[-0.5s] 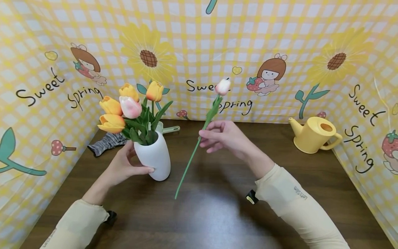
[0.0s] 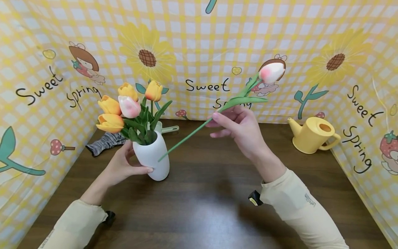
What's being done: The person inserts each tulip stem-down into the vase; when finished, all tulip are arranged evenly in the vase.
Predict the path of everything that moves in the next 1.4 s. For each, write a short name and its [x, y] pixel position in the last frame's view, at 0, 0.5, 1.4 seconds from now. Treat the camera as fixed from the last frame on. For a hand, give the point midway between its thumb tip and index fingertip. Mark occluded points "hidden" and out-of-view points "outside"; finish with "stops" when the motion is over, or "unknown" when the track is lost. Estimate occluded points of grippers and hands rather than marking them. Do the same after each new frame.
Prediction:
pink and white tulip: [220, 111] [220, 104] [192, 105]
right hand: [207, 117] [203, 109] [174, 115]

